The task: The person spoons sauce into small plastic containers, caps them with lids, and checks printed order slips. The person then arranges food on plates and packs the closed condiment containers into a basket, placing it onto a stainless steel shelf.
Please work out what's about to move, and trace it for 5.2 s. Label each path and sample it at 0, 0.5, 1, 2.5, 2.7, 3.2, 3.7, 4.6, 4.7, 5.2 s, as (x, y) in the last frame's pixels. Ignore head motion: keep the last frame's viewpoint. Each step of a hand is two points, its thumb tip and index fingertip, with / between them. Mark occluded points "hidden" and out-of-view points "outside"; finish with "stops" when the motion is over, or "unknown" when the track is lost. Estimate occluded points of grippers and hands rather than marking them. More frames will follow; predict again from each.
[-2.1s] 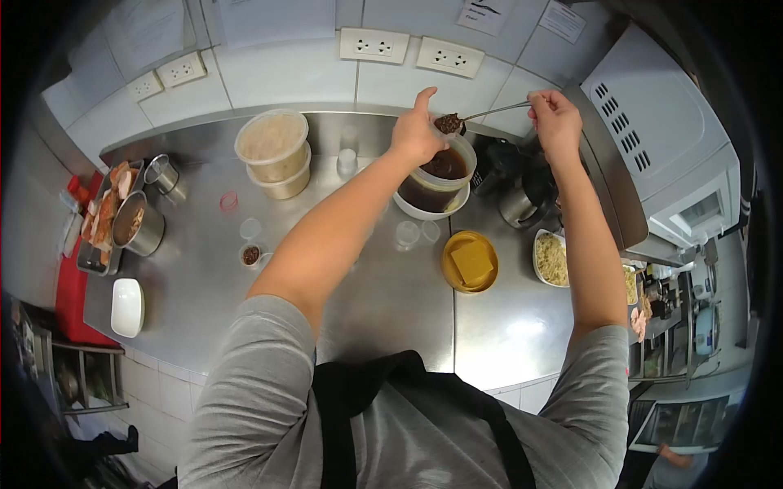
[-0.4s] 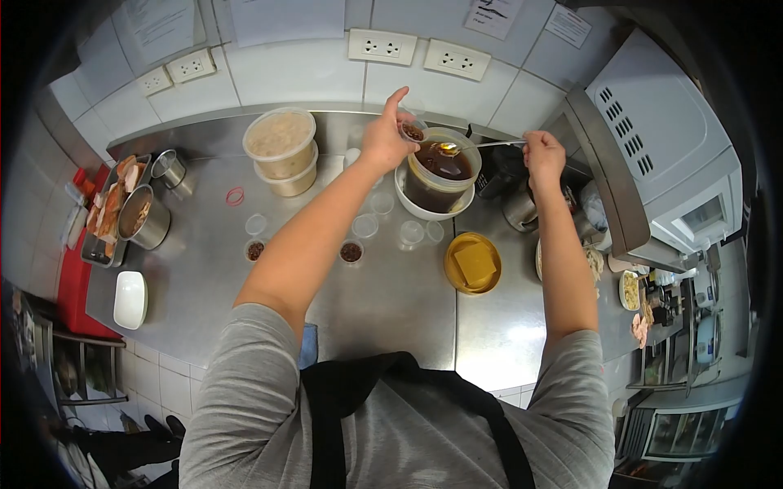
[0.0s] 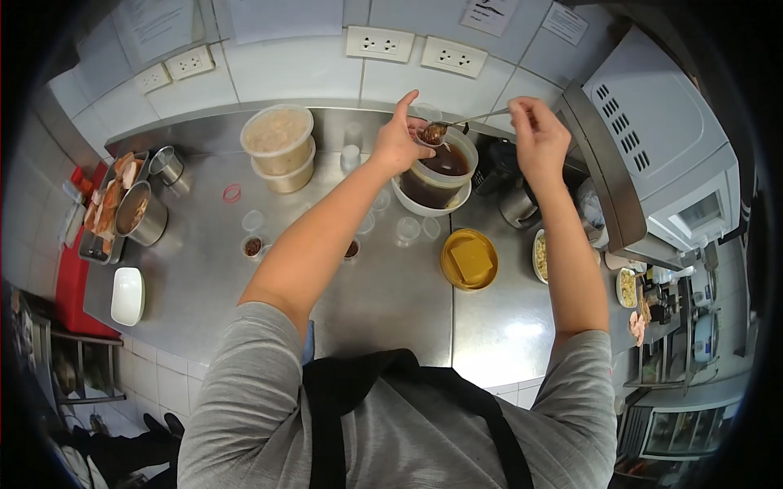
long metal spoon: (471, 119) (470, 123) (458, 139) (485, 137) (494, 108) (464, 116) (482, 123) (448, 143) (453, 144) (481, 146)
small clear lidded sauce cup: (429, 136) (381, 182) (329, 294) stops
small clear lidded sauce cup: (407, 230) (407, 230) (407, 230) (410, 119) (433, 128) (435, 136) (422, 155) (400, 300) stops
small clear lidded sauce cup: hidden hidden hidden hidden hidden hidden hidden hidden (344, 179) (389, 132)
left hand: (432, 154)/(414, 96) (387, 205)/(362, 135) (335, 308)/(327, 268) (412, 138)/(416, 90) (439, 143)/(432, 88) (445, 153)/(421, 95) (428, 171)/(412, 111) (348, 200)/(346, 195) (347, 194)/(345, 190) (388, 148)/(387, 118)
right hand: (513, 105)/(517, 104) (529, 116)/(527, 119) (480, 129)/(482, 124) (527, 129)/(528, 133) (542, 94)/(538, 99) (506, 108)/(508, 104) (545, 102)/(545, 102) (461, 131)/(464, 132) (467, 131)/(470, 133) (515, 136)/(510, 136)

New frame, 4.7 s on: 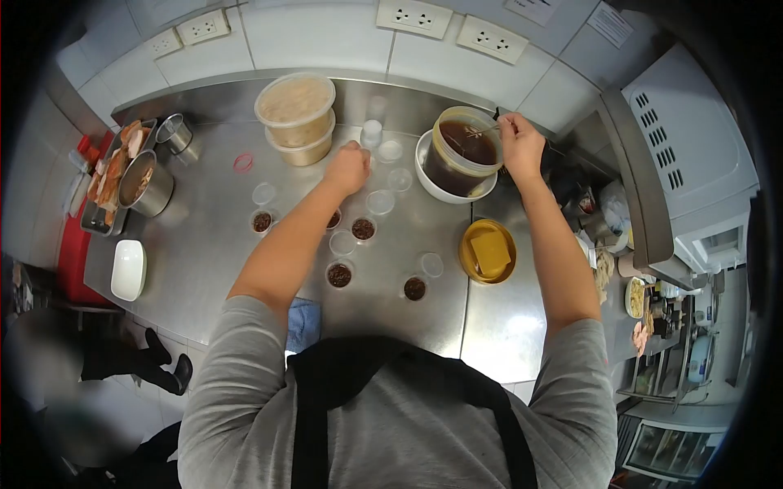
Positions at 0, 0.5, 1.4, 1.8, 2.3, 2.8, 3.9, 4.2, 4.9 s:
long metal spoon: (486, 131) (513, 136) (511, 121) (502, 155) (523, 126) (492, 131) (528, 123) (524, 100) (502, 116)
small clear lidded sauce cup: (365, 156) (420, 110) (463, 128) (449, 154) (411, 244) stops
small clear lidded sauce cup: (399, 181) (399, 181) (399, 181) (399, 181) (399, 181) (398, 181) (453, 107) (471, 117) (464, 127)
left hand: (367, 172)/(364, 167) (418, 128)/(420, 95) (456, 148)/(462, 71) (439, 179)/(448, 98) (409, 261)/(421, 214) (396, 184)/(399, 174) (450, 122)/(465, 74) (478, 132)/(479, 68) (461, 145)/(462, 75)
right hand: (503, 120)/(504, 121) (549, 131)/(545, 130) (552, 122)/(555, 120) (547, 153)/(551, 150) (580, 124)/(575, 129) (509, 115)/(513, 111) (573, 122)/(572, 125) (572, 90)/(571, 90) (540, 113)/(541, 111)

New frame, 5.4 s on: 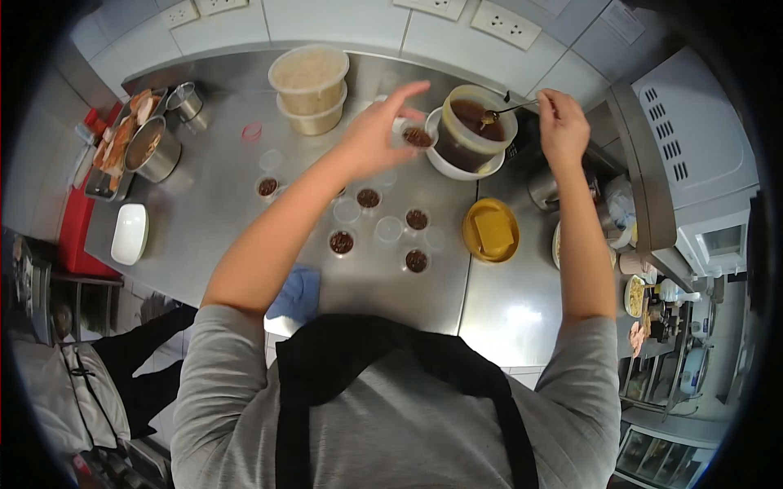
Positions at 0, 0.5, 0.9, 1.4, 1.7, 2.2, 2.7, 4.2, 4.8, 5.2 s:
long metal spoon: (513, 108) (503, 149) (503, 149) hidden hidden hidden hidden hidden hidden hidden
small clear lidded sauce cup: (416, 137) (375, 309) (383, 308) (382, 309) (378, 309) (383, 296) (405, 308) hidden hidden hidden
printed order slip: hidden hidden hidden hidden hidden hidden hidden (748, 281) (741, 220) (742, 275)
left hand: (409, 157)/(421, 89) (358, 317)/(364, 278) (336, 306)/(341, 297) (376, 310)/(378, 297) (374, 300)/(373, 290) (380, 292)/(379, 277) (416, 331)/(417, 323) (583, 331)/(569, 315) (638, 382)/(635, 377) (709, 345)/(706, 322)
right hand: (541, 96)/(545, 94) (424, 277)/(424, 244) (376, 319)/(386, 283) (389, 307)/(395, 295) (381, 301)/(388, 298) (385, 303)/(399, 286) (481, 378)/(486, 370) (691, 340)/(690, 330) (743, 228)/(748, 223) (743, 287)/(748, 278)

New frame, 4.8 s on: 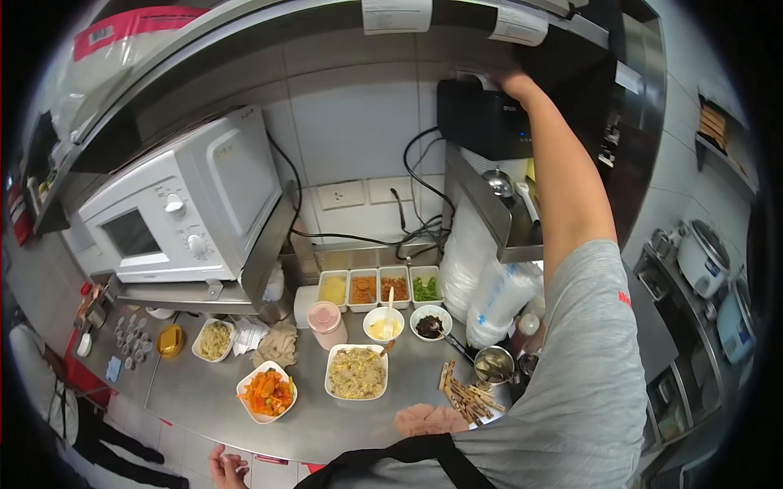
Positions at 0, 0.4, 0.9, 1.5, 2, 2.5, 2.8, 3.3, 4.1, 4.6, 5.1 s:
printed order slip: (487, 81) (416, 117) (329, 223) (421, 17) (404, 28) hidden hidden hidden hidden hidden hidden
printed order slip: hidden hidden (254, 274) (172, 333) (153, 357) (159, 405) outside hidden hidden hidden hidden
printed order slip: hidden hidden (230, 315) (157, 365) (141, 386) (163, 434) outside hidden hidden hidden hidden
left hand: (229, 458)/(223, 448) (279, 370)/(308, 326) (248, 301)/(263, 282) (164, 352)/(173, 336) (146, 376)/(153, 361) (168, 424)/(181, 404) outside unknown
right hand: (495, 78)/(505, 62) (428, 116)/(402, 88) (378, 206)/(317, 187) (451, 22)/outside (425, 37)/(414, 16) (199, 190)/(187, 172) (226, 478)/(224, 469) unknown

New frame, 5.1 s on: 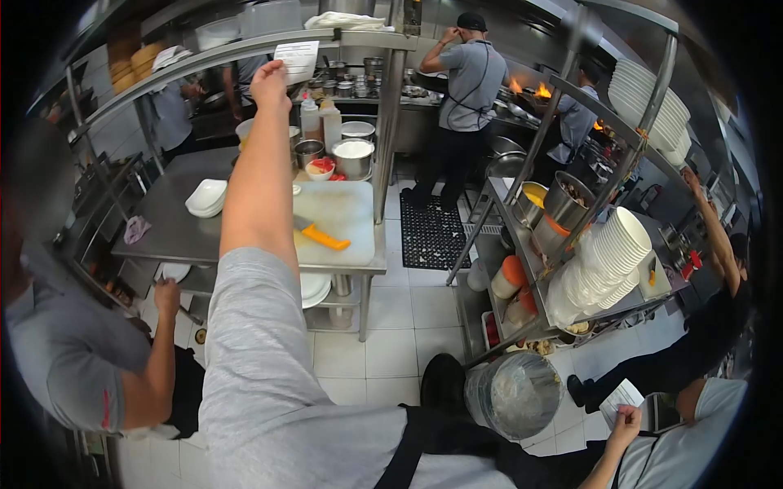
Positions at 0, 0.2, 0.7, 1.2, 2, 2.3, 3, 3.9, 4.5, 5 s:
printed order slip: (621, 402) (621, 391) (596, 386) (678, 378) (703, 329) (710, 318) hidden hidden hidden hidden
left hand: (285, 66)/(279, 62) (292, 68)/(287, 60) (409, 151)/(404, 140) (630, 387)/(631, 381) (540, 361)/(538, 359) (558, 358)/(557, 357) (607, 430)/(608, 428) unknown
right hand: (624, 411)/(623, 411) (623, 399)/(623, 400) (597, 412)/(597, 400) (673, 399)/(677, 386) (699, 337)/(703, 331) (703, 330)/(706, 326) outside unknown

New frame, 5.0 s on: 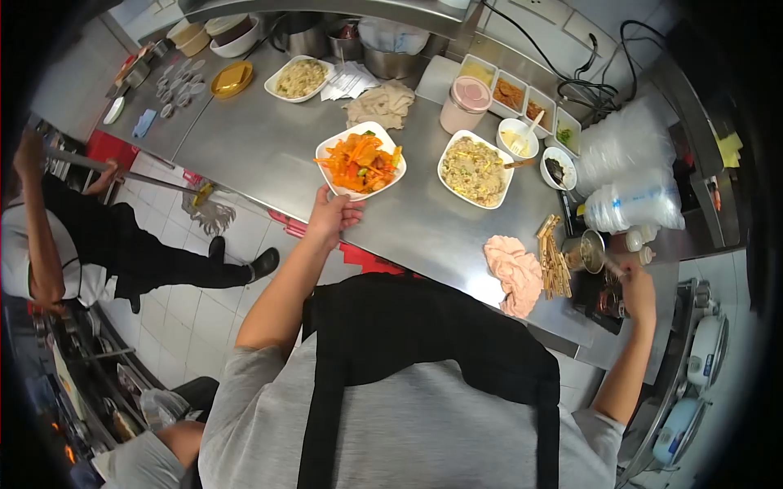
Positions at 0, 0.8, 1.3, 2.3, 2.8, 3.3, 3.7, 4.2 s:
white bowl of orange stir-fry: (361, 161) (379, 184) (379, 184) (379, 184) (379, 184) (380, 182) (369, 187) (371, 187)
metal tongs: (611, 263) (415, 179) (353, 183) (353, 193) (601, 261) hidden hidden hidden
pink cloth: (514, 273) (514, 273) (514, 273) (514, 273) (514, 273) (527, 272) (493, 254) (440, 252)
left hand: (346, 195)/(338, 184) (303, 235)/(302, 218) (269, 217)/(270, 204) (267, 209)/(268, 195) (331, 226)/(336, 221) (377, 216)/(368, 211) (331, 202)/(335, 197) (332, 207)/(341, 193)
right hand: (626, 273)/(626, 265) (427, 192)/(433, 186) (382, 189)/(382, 183) (370, 199)/(373, 193) (604, 266)/(610, 266) (561, 273)/(563, 271) (488, 220)/(488, 208) (408, 201)/(398, 193)

